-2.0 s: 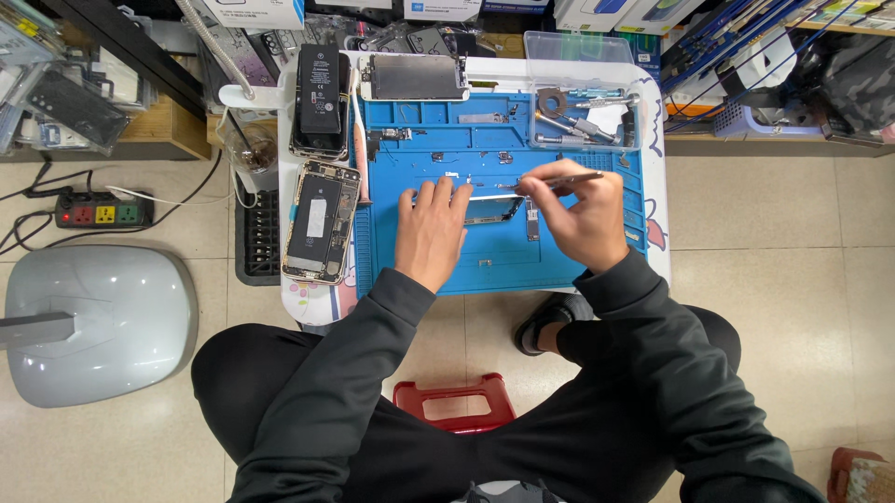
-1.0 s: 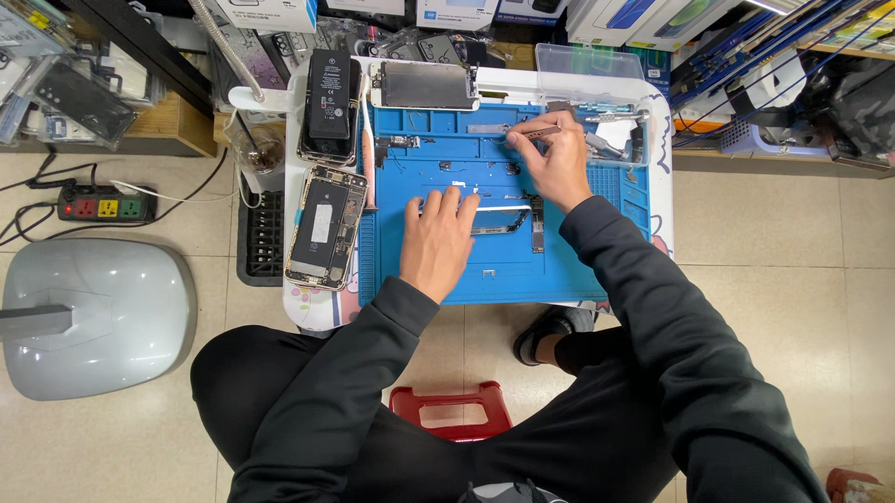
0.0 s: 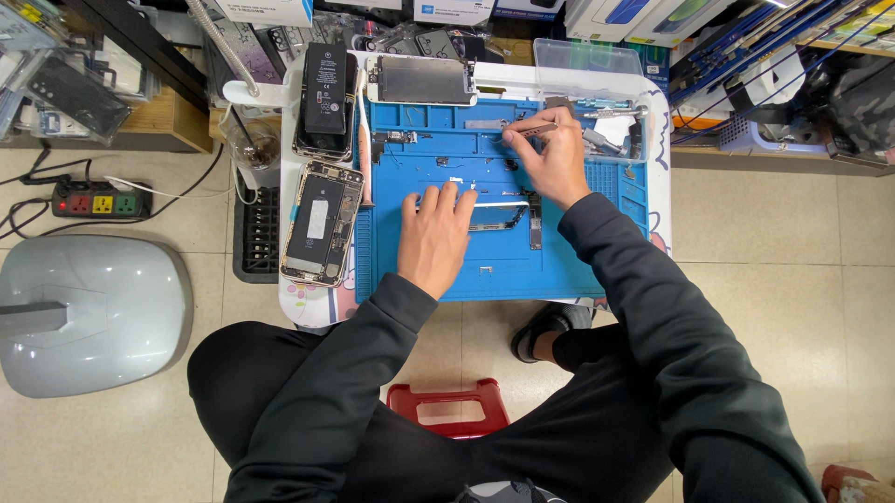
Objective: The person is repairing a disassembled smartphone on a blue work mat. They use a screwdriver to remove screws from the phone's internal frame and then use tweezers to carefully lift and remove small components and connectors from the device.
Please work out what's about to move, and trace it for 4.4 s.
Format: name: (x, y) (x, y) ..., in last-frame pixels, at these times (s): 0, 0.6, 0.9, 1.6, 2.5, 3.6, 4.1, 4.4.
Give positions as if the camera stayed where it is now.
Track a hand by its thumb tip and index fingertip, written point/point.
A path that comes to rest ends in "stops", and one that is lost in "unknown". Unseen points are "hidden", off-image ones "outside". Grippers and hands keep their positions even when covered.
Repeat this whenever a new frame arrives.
metal tweezers: (533, 130) (532, 130) (548, 126) (523, 219) (517, 220) (513, 224) stops
right hand: (511, 131)/(507, 131) (508, 134)/(507, 131) (519, 128)/(518, 127) (511, 224)/(510, 222) (504, 223)/(504, 221) (502, 231)/(504, 232) (500, 236)/(505, 238) (499, 239)/(504, 239)

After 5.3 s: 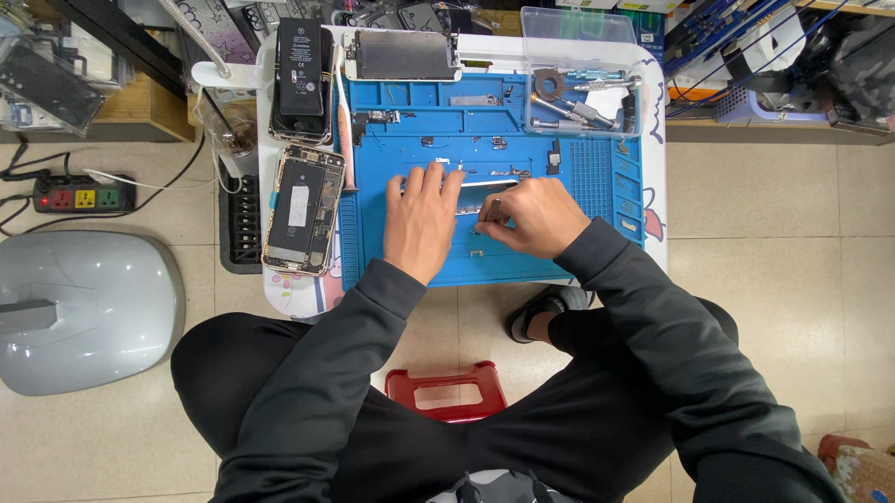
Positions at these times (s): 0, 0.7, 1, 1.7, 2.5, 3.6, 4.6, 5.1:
metal tweezers: (495, 211) (502, 205) (517, 190) (530, 91) (530, 88) (530, 90) (532, 89) (557, 139)
left hand: (446, 220)/(456, 178) (444, 215)/(455, 179) (445, 218)/(455, 180) (433, 204)/(457, 176) (447, 218)/(455, 184) (448, 222)/(456, 182) (448, 222)/(455, 183) (435, 214)/(457, 182)
right hand: (484, 223)/(491, 224) (489, 215)/(492, 215) (494, 206)/(496, 209) (510, 102)/(522, 116) (514, 102)/(514, 99) (512, 102)/(513, 101) (511, 98)/(512, 97) (529, 147)/(525, 115)

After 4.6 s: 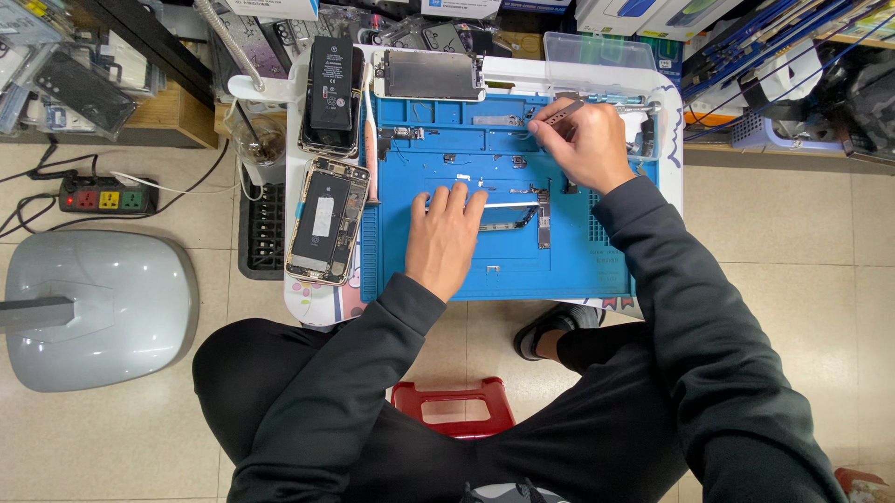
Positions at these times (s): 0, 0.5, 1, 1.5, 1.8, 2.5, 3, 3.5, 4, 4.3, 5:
metal tweezers: (559, 115) (588, 166) (640, 182) (630, 210) (631, 195) stops
silver precision screwdriver: (605, 135) (605, 135) (605, 135) (605, 135) (605, 135) (604, 132) (628, 130) (548, 189) (514, 206) stops
left hand: (467, 238)/(476, 200) (454, 230)/(478, 200) (457, 224)/(480, 200) (463, 220)/(483, 198) (463, 221)/(483, 198) (459, 211)/(482, 196) (459, 214)/(483, 191) (463, 221)/(483, 198) (468, 218)/(486, 194) (473, 227)/(483, 196) (476, 228)/(483, 196)
right hand: (535, 121)/(536, 120) (553, 169)/(550, 139) (633, 168)/(625, 169) (619, 194)/(619, 193) (639, 154)/(634, 145) (612, 136)/(614, 129) (615, 128)/(623, 118) (548, 169)/(554, 183) (507, 200)/(515, 204) stops

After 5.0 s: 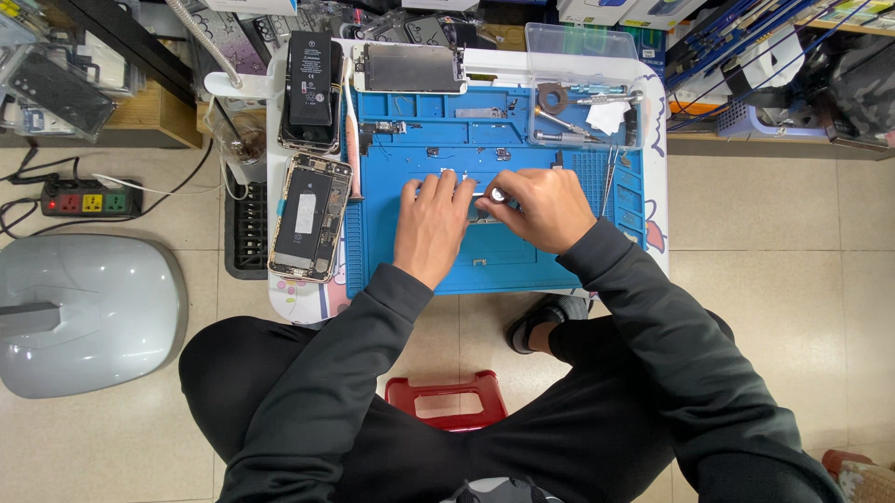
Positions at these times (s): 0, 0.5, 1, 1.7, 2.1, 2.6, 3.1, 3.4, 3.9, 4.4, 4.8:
silver precision screwdriver: (492, 200) (493, 199) (494, 199) (475, 197) stops

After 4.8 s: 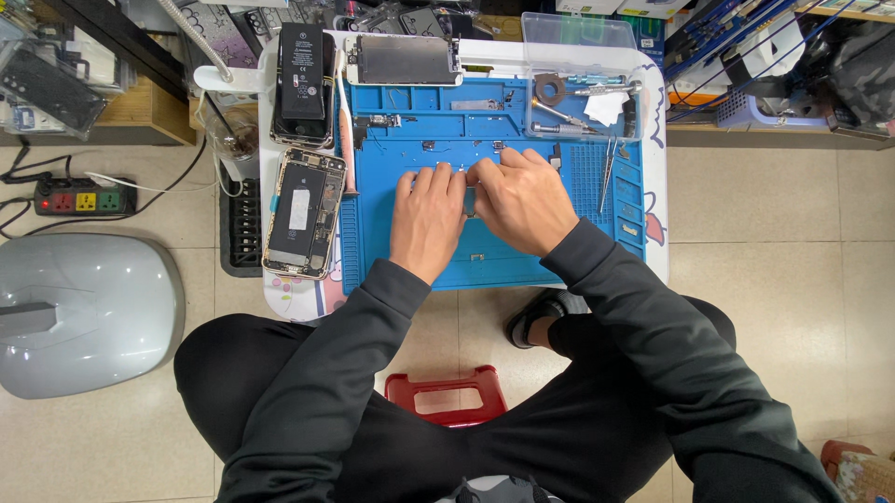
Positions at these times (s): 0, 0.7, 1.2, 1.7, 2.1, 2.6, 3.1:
silver precision screwdriver: (474, 189) (473, 189) (474, 189) (476, 189) (481, 190) (595, 108) (594, 98)
left hand: (458, 213)/(457, 182) (456, 216)/(457, 182) (455, 215)/(458, 182) (455, 216)/(459, 180) (454, 217)/(460, 181) (447, 195)/(466, 177) (448, 200)/(465, 178)
right hand: (481, 182)/(481, 185) (478, 180)/(481, 184) (481, 182)/(482, 183) (487, 183)/(482, 185) (490, 182)/(486, 189) (630, 92)/(610, 95) (632, 92)/(611, 91)

